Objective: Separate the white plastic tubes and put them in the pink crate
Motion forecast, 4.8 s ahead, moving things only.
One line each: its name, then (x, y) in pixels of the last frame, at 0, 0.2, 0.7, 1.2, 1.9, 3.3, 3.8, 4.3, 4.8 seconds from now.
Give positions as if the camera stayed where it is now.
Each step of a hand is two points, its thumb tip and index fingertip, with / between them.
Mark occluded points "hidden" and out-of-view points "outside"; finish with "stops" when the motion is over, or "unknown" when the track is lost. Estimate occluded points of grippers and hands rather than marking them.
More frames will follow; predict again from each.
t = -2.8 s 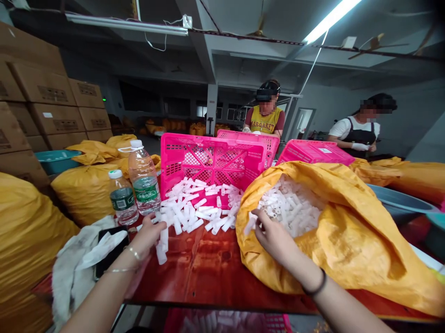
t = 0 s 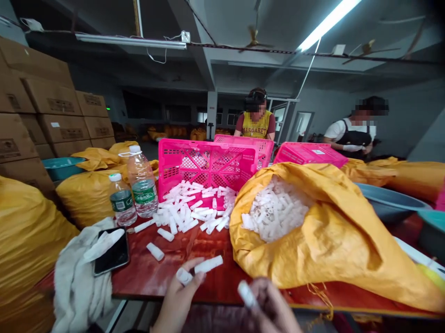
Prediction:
white plastic tube: (209, 265) (225, 276) (215, 313) (218, 321) (200, 317) (210, 330) hidden hidden hidden
white plastic tube: (184, 276) (190, 290) outside outside outside outside (187, 300) (191, 304) (196, 316)
small white plastic insert: hidden (257, 279) (245, 309) (243, 310) (223, 303) hidden hidden hidden hidden
small white plastic insert: hidden hidden hidden hidden hidden hidden hidden (223, 290) (223, 304)
left hand: (201, 270)/(202, 261) (213, 286)/(212, 270) (211, 321)/(217, 300) (214, 332)/(217, 305) (201, 327)/(201, 300) outside/(211, 323) (192, 307)/(193, 296) (192, 309)/(199, 286) (200, 324)/(206, 298)

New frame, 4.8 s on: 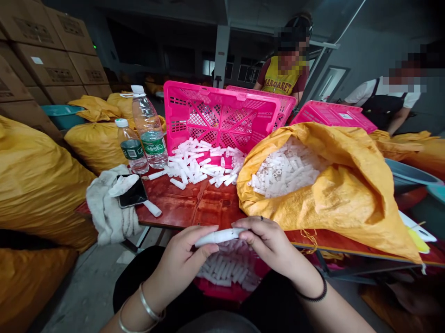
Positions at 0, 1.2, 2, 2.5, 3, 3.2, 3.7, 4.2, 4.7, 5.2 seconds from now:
white plastic tube: (211, 239) (224, 250) (227, 259) (224, 244) (226, 244) hidden hidden hidden hidden hidden
small white plastic insert: (234, 233) (244, 245) (251, 252) (239, 234) hidden hidden hidden hidden hidden hidden
left hand: (214, 244)/(219, 228) (225, 255)/(232, 244) (221, 266)/(231, 245) (221, 253)/(226, 232) (229, 252)/(234, 242) (235, 250)/(239, 246) (229, 253)/(237, 251) (227, 250)/(237, 249) (221, 246)/(233, 247) (222, 246)/(234, 250)
right hand: (240, 235)/(231, 231) (250, 248)/(245, 237) (257, 263)/(254, 246) (244, 256)/(245, 220) (254, 246)/(260, 218) (255, 246)/(258, 221) (250, 256)/(242, 234) (251, 259)/(239, 239) stops

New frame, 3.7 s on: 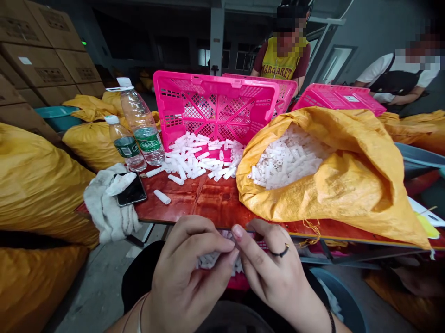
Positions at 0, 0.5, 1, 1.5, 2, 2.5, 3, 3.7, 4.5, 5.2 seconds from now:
left hand: (222, 251)/(229, 249) (220, 248)/(229, 248) (214, 244)/(226, 245) (215, 244)/(227, 248) (212, 242)/(221, 244) (213, 244)/(221, 249) (213, 246)/(222, 252) (212, 247)/(222, 255) (214, 245)/(221, 247) (213, 244)/(220, 253)
right hand: (247, 251)/(234, 231) (248, 255)/(231, 236) (250, 254)/(230, 236) (249, 255)/(229, 236) (249, 254)/(227, 235) (248, 256)/(226, 237) (247, 257)/(224, 237) stops

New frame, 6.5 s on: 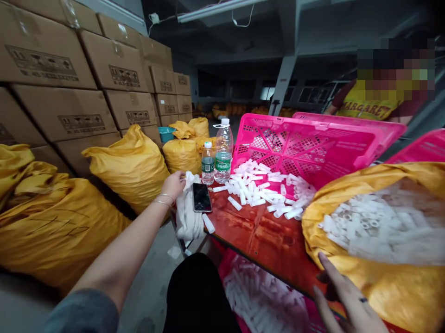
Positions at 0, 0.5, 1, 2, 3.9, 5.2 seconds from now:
white tissue: (188, 179) (197, 182) (207, 185) stops
white plastic tube: (208, 223) (208, 223) (224, 223) (261, 224) hidden (296, 281)
small white plastic insert: hidden hidden hidden (278, 237) (323, 256) (352, 295)
right hand: (318, 291)/(323, 256) (336, 309)/(344, 273) (300, 264)/(293, 245) (284, 245)/(278, 227) (327, 268)/(321, 251) (360, 310)/(375, 301)

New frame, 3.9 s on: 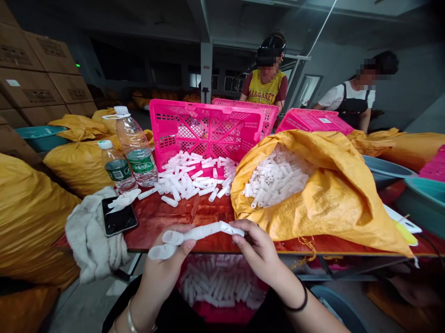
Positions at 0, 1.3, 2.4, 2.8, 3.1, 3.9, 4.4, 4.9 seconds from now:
white plastic tube: hidden (214, 266) (218, 267) (218, 272) (219, 263) (220, 260) (219, 253) (223, 258)
white plastic tube: hidden (181, 293) (194, 255) (198, 313) (193, 265) (196, 274) (195, 249) (204, 247)
white plastic tube: hidden (164, 326) (180, 259) outside (179, 279) (184, 292) (183, 259) (191, 253)
small white plastic insert: (232, 230) (243, 258) (242, 258) (242, 259) (240, 254) (240, 248) (235, 239) (242, 241)
right hand: (237, 238)/(230, 228) (249, 267)/(254, 255) (249, 262)/(250, 256) (250, 262)/(253, 252) (247, 259)/(248, 250) (248, 266)/(249, 242) (238, 255)/(241, 231) (244, 250)/(246, 236)

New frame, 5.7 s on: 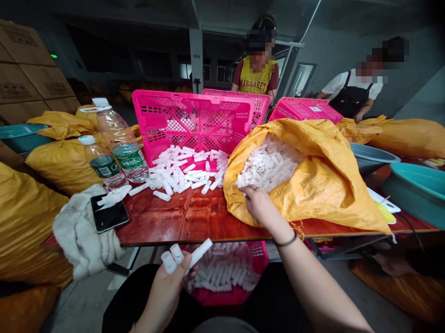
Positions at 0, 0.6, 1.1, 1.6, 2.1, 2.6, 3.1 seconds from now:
white plastic tube: (177, 253) (197, 231) (199, 234) (204, 242) (215, 240) (218, 245) (215, 247)
white plastic tube: (169, 263) (186, 245) (175, 255) (181, 256) (187, 253) (191, 259) (185, 259)
small white plastic insert: hidden (215, 226) (221, 229) (223, 234) (235, 230) (235, 233) (234, 234)
left hand: (195, 255)/(189, 254) (200, 239)/(194, 234) (197, 242)/(199, 226) (204, 245)/(206, 233) (214, 245)/(212, 235) (221, 246)/(218, 245) (216, 247)/(216, 244)
right hand: (245, 200)/(236, 196) (218, 233)/(212, 222) (227, 226)/(226, 224) (231, 233)/(231, 231) (240, 231)/(238, 222) (241, 227)/(241, 228) (240, 231)/(238, 225)

